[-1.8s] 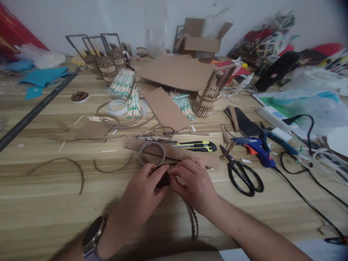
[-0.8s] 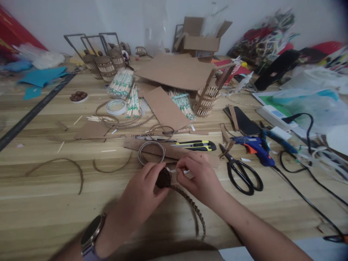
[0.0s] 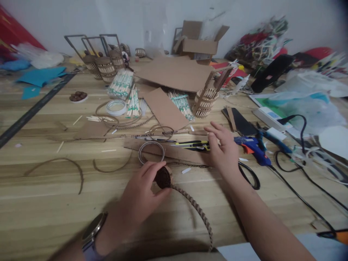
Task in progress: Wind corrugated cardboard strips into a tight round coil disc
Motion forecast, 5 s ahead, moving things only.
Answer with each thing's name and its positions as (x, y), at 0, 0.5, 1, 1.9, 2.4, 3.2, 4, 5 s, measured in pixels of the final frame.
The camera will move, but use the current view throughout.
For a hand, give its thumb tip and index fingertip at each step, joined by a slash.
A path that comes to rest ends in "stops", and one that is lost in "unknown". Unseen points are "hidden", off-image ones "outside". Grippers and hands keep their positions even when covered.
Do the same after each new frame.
corrugated cardboard coil with loose strip end: (164, 178) (156, 168) (160, 169) (158, 173) (164, 185) (169, 193) (169, 190) (162, 175)
left hand: (162, 184)/(165, 164) (169, 175)/(154, 158) (164, 171)/(156, 157) (163, 178)/(158, 169) (166, 192)/(163, 178) (170, 202)/(171, 192) (169, 196)/(173, 192) (165, 177)/(165, 172)
right hand: (211, 133)/(204, 130) (157, 184)/(160, 179) (163, 179)/(166, 179) (172, 183)/(175, 181) (177, 184)/(177, 179) (175, 188)/(171, 184) (171, 170)/(171, 169) (185, 155)/(188, 162)

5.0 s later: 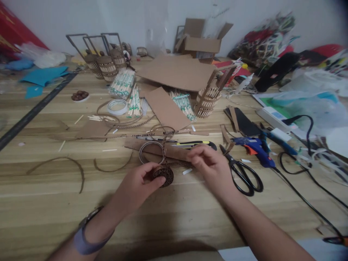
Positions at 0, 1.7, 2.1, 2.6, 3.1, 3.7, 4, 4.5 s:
corrugated cardboard coil with loose strip end: (163, 175) (150, 169) (152, 169) (155, 174) (163, 191) (163, 183) (162, 179) (166, 175)
left hand: (166, 177)/(166, 173) (158, 164)/(155, 172) (158, 165)/(156, 169) (165, 167)/(161, 173) (175, 190)/(171, 191) (173, 184)/(167, 183) (172, 181)/(167, 180) (163, 174)/(166, 174)
right hand: (186, 156)/(190, 163) (228, 128)/(234, 134) (211, 136)/(206, 134) (182, 173)/(181, 171) (177, 180)/(177, 178) (165, 176)/(168, 174) (167, 179)/(167, 179) (172, 170)/(170, 173)

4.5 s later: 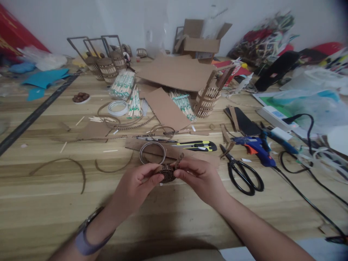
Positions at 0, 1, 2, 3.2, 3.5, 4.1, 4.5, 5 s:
corrugated cardboard coil with loose strip end: (166, 175) (168, 173) (165, 172) (150, 162) (149, 167) (161, 193) (162, 189) (165, 189)
thin roll of double-sided tape: (153, 154) (153, 154) (153, 154) (153, 154) (151, 153) (160, 159) (159, 156) (160, 156)
left hand: (164, 174)/(166, 174) (162, 172)/(168, 168) (163, 179)/(167, 159) (153, 173)/(151, 147) (152, 178)/(155, 156) (163, 211)/(171, 183) (162, 207)/(169, 179) (163, 201)/(170, 179)
right hand: (172, 170)/(171, 173) (174, 169)/(170, 170) (166, 175)/(172, 177) (168, 167)/(162, 164) (161, 165)/(154, 161) (174, 169)/(168, 155) (179, 160)/(175, 155) (180, 158)/(179, 160)

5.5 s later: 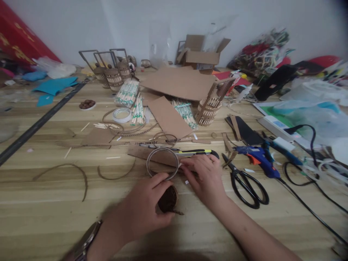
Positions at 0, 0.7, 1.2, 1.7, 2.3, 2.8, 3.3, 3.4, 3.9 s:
corrugated cardboard coil with loose strip end: (167, 199) (172, 206) (163, 186) (166, 183) stops
thin roll of double-sided tape: (163, 164) (165, 168) (156, 161) stops
short piece of white double-sided tape: hidden (182, 170) (183, 173) (183, 178) (177, 184) (176, 183) (174, 181) (175, 182) (178, 187)
left hand: (166, 211)/(172, 189) (174, 227)/(177, 195) (166, 197)/(167, 177) (169, 192)/(167, 170) (171, 195)/(170, 171) stops
right hand: (184, 163)/(181, 164) (187, 168)/(185, 173) (208, 148)/(207, 151) (186, 176)/(183, 175) (178, 188)/(178, 182) (176, 187)/(176, 181) (175, 187)/(174, 177) (178, 184)/(176, 178) (183, 187)/(184, 186)

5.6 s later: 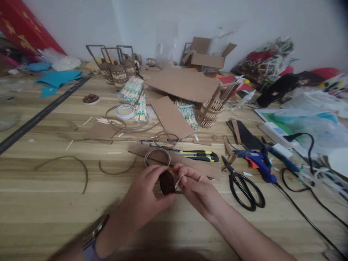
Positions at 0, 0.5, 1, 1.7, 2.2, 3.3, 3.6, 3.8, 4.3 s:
short piece of white double-sided tape: (178, 182) (178, 178) (176, 178) (174, 178) (174, 179) (172, 176) stops
left hand: (170, 191)/(171, 170) (170, 192)/(172, 171) (170, 194)/(172, 172) (168, 192)/(171, 173) (168, 193)/(171, 173) (163, 186)/(167, 169) stops
right hand: (182, 178)/(181, 178) (178, 185)/(179, 176) (175, 187)/(176, 175) (177, 186)/(175, 170) (174, 189)/(170, 172) (177, 183)/(176, 188) (177, 182)/(172, 186) (176, 181)/(173, 187) (174, 181)/(173, 187)

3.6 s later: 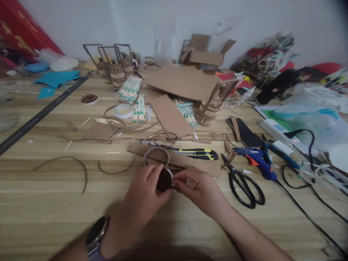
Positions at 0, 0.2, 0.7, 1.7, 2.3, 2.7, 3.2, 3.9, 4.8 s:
corrugated cardboard coil with loose strip end: (164, 180) (164, 181) (164, 181) (162, 180) (164, 182) (164, 183) (161, 180) (165, 183) (167, 189)
left hand: (162, 183)/(165, 167) (163, 183)/(164, 168) (163, 184)/(165, 169) (160, 182)/(164, 170) (160, 184)/(165, 173) (160, 184)/(165, 174) (158, 181)/(162, 170) (161, 184)/(164, 175) (171, 201)/(172, 181)
right hand: (176, 180)/(171, 184) (174, 179)/(172, 185) (172, 180)/(172, 186) (173, 179)/(171, 185) (174, 179)/(173, 188) (174, 179)/(173, 187) (175, 181)/(172, 184) (177, 182)/(176, 187) (219, 144)/(214, 144)

